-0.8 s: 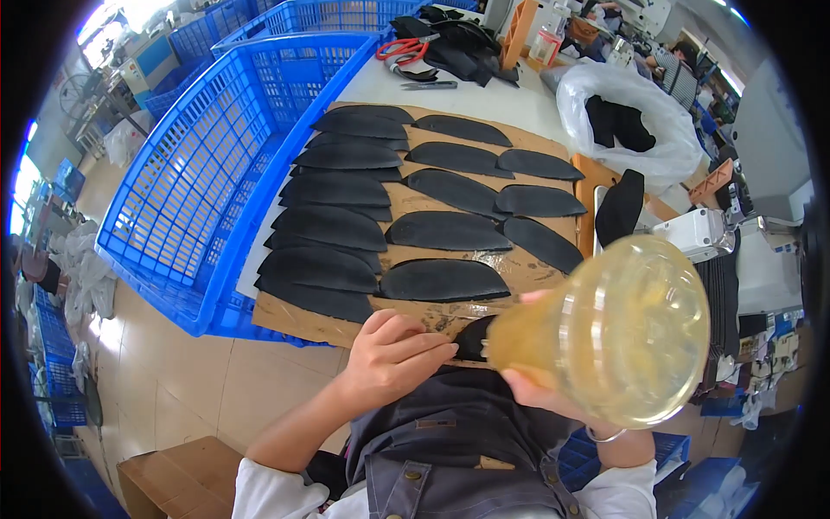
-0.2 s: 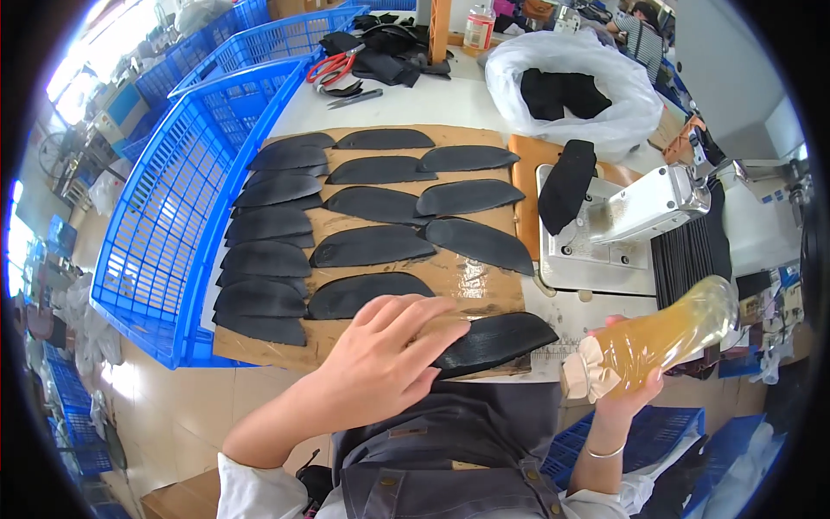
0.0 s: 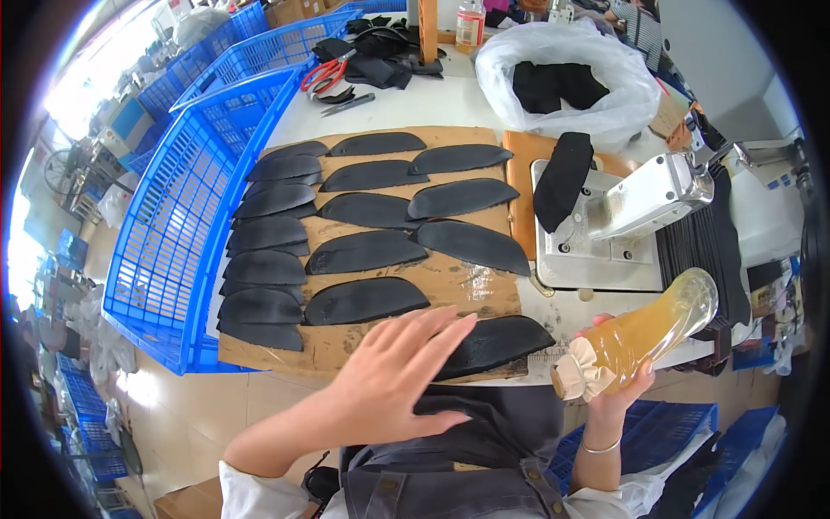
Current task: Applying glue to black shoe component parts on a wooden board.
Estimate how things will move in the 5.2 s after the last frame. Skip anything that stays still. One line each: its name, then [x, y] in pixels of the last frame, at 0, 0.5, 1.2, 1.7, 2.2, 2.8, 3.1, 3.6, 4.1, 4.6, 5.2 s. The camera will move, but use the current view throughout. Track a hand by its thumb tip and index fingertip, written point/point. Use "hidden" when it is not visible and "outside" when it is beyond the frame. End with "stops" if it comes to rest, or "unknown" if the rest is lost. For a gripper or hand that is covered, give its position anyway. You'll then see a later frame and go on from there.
clear bottle of yellow glue: [638, 337] [628, 335] [611, 336] [611, 336] [596, 336] [587, 341] [578, 334] [586, 325] [580, 324] [576, 322] [527, 329]
curved black shoe piece: [497, 344] [497, 344] [468, 349] [478, 347] [473, 349] [463, 347] [453, 348] [456, 342] [225, 298] [261, 342] [255, 342]
curved black shoe piece: hidden hidden hidden hidden hidden hidden hidden hidden [423, 348] [423, 348] [403, 351]
left hand: [450, 399]/[471, 322] [408, 383]/[423, 301] [469, 376]/[477, 322] [476, 367]/[483, 321] [469, 375]/[476, 324] [472, 373]/[457, 338] [467, 362]/[447, 327] [469, 366]/[453, 352] [222, 311]/[206, 318] [282, 362]/[267, 360] [374, 379]/[366, 361]
right hand: [652, 362]/[625, 307] [637, 369]/[607, 311] [636, 363]/[588, 316] [636, 361]/[592, 314] [626, 360]/[570, 319] [621, 370]/[557, 325] [619, 363]/[550, 321] [628, 340]/[558, 306] [617, 339]/[555, 307] [618, 335]/[556, 304] [447, 384]/[478, 274]

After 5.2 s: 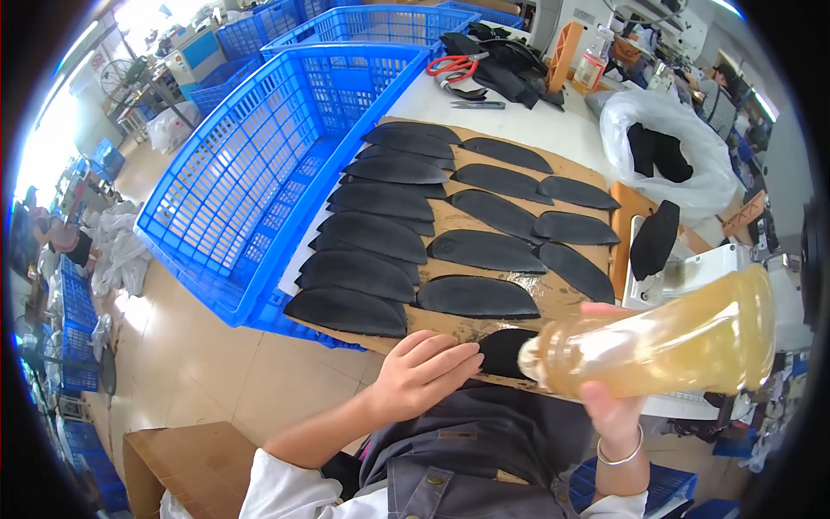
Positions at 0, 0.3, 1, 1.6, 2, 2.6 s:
clear bottle of yellow glue: [655, 348] [603, 341] [658, 360] [710, 373] [668, 372] [663, 371]
curved black shoe piece: [506, 353] [507, 352] [508, 351] [534, 354] [561, 363] [563, 359]
left hand: [469, 375]/[478, 356] [464, 376]/[468, 359] [467, 371]/[469, 361] [473, 376]/[475, 357] [563, 388]/[583, 340] [562, 368]/[574, 343]
right hand: [590, 384]/[618, 299] [502, 386]/[520, 307] [557, 395]/[597, 325] [646, 393]/[679, 352] [688, 390]/[669, 346] [683, 392]/[652, 349]

